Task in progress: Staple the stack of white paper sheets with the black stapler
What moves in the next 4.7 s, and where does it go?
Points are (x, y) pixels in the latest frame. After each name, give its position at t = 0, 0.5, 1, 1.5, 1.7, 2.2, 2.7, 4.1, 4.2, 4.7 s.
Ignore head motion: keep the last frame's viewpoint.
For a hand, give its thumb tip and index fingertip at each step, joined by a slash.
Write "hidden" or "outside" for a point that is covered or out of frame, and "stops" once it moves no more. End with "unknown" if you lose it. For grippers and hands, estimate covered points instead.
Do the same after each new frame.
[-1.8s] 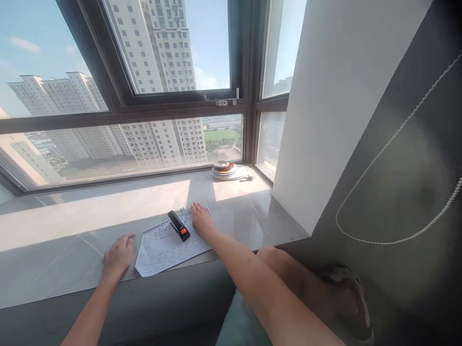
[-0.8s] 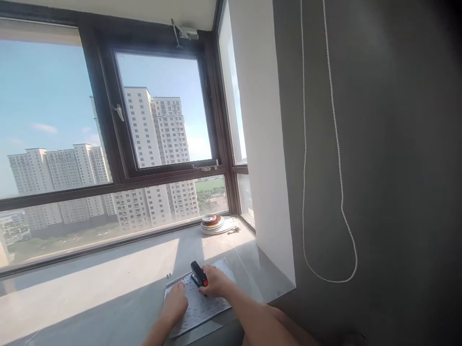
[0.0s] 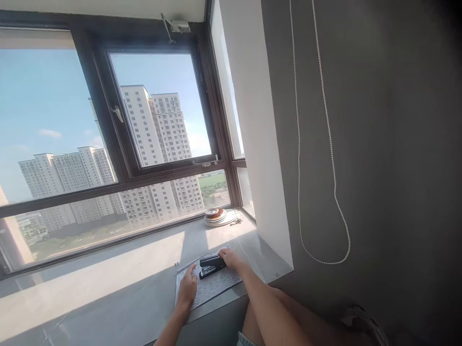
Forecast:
black stapler: (212, 265) (209, 265) (196, 267) (195, 267) (206, 255) (206, 267) (210, 266) (205, 266) stops
left hand: (193, 275)/(196, 265) (188, 269)/(192, 265) (178, 268)/(183, 266) (185, 265)/(187, 267) (190, 267)/(191, 268) (201, 271)/(201, 279) (198, 269)/(200, 274) (175, 271)/(181, 267) (175, 270)/(179, 269) (175, 264)/(177, 260)
right hand: (221, 253)/(217, 259) (214, 265)/(213, 258) (204, 265)/(200, 265) (199, 269)/(196, 269) (211, 259)/(211, 253) (203, 261)/(201, 257) (216, 245)/(213, 245) (204, 270)/(201, 262) (205, 269)/(201, 262) (207, 268)/(201, 262)

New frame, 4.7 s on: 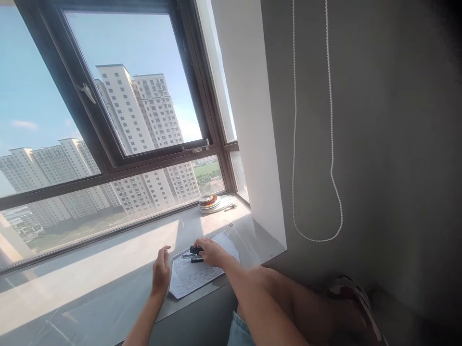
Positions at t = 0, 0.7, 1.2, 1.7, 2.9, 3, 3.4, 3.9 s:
black stapler: (196, 254) (196, 253) (196, 253) (196, 253) (195, 253) (196, 250) (196, 250) (214, 237)
left hand: (168, 253)/(171, 249) (187, 258)/(189, 254) (187, 255)/(189, 254) (188, 256)/(189, 254) (183, 255)/(182, 251) (183, 254)/(181, 250) (185, 256)/(185, 247) (187, 257)/(189, 253)
right hand: (201, 255)/(195, 249) (202, 254)/(195, 249) (202, 254)/(195, 249) (202, 254)/(195, 249) (199, 257)/(198, 252) (199, 255)/(198, 249) (199, 253)/(197, 248) (218, 239)/(212, 235)

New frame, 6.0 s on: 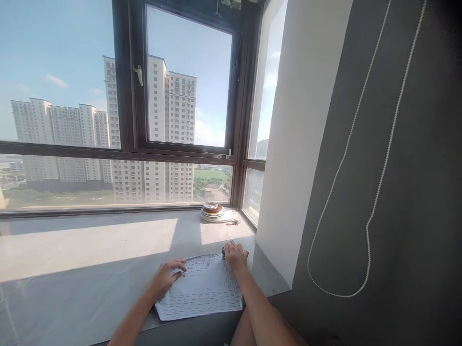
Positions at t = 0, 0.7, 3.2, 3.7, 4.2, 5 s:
black stapler: (231, 253) (238, 253) (205, 251) stops
stack of white handwritten paper sheets: (201, 286) (201, 285) (198, 277) (207, 273) (114, 307) (182, 286)
left hand: (181, 273)/(185, 273) (181, 273)/(185, 274) (79, 296)/(75, 292) (80, 297)/(77, 292) (70, 297)/(75, 290) (83, 294)/(91, 285)
right hand: (228, 246)/(226, 254) (222, 251)/(221, 255) (218, 248)/(216, 240) (223, 249)/(224, 240) (158, 260)/(160, 249) (207, 254)/(208, 244)

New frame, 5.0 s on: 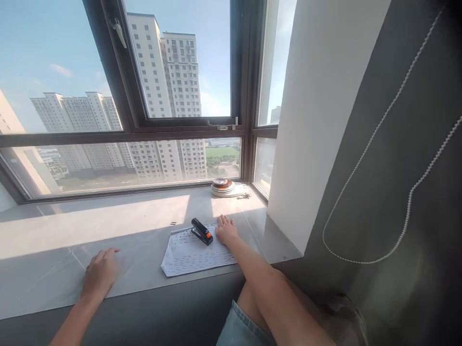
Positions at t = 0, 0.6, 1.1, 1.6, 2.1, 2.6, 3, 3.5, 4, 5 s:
black stapler: (201, 232) (201, 232) (213, 230) (212, 230) (210, 231) (197, 229) (189, 235) (210, 225) (206, 231) (212, 232)
stack of white handwritten paper sheets: (198, 251) (208, 246) stops
left hand: (116, 257)/(121, 251) (191, 239)/(194, 231) (193, 236)/(199, 230) (191, 229)/(196, 229) (193, 229)/(197, 229) (172, 228)/(180, 223) (179, 229)/(183, 227) (186, 228)/(184, 224) (199, 230)/(197, 227) (169, 230)/(172, 225)
right hand: (218, 225)/(219, 217) (215, 223)/(215, 217) (221, 235)/(215, 226) unknown

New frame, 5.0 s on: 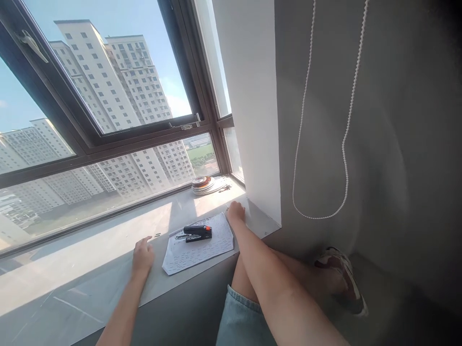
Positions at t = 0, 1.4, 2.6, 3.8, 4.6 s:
small silver staple strip: (157, 235) hidden (180, 235) hidden hidden
left hand: (153, 244)/(156, 238) (158, 241)/(159, 243) (180, 237)/(181, 234) (183, 238)/(184, 236) (183, 240)/(184, 238)
right hand: (232, 210)/(229, 210) (196, 238)/(194, 231) stops

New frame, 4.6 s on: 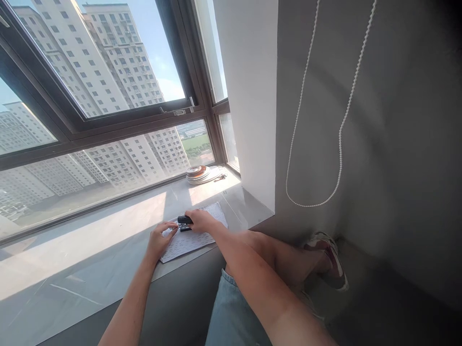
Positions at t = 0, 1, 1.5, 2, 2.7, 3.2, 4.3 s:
right hand: (189, 226)/(188, 221) (189, 229)/(186, 223) (189, 227)/(186, 222) (190, 226)/(187, 222) (196, 222)/(188, 217) (186, 233)/(177, 228) (189, 228)/(183, 220)

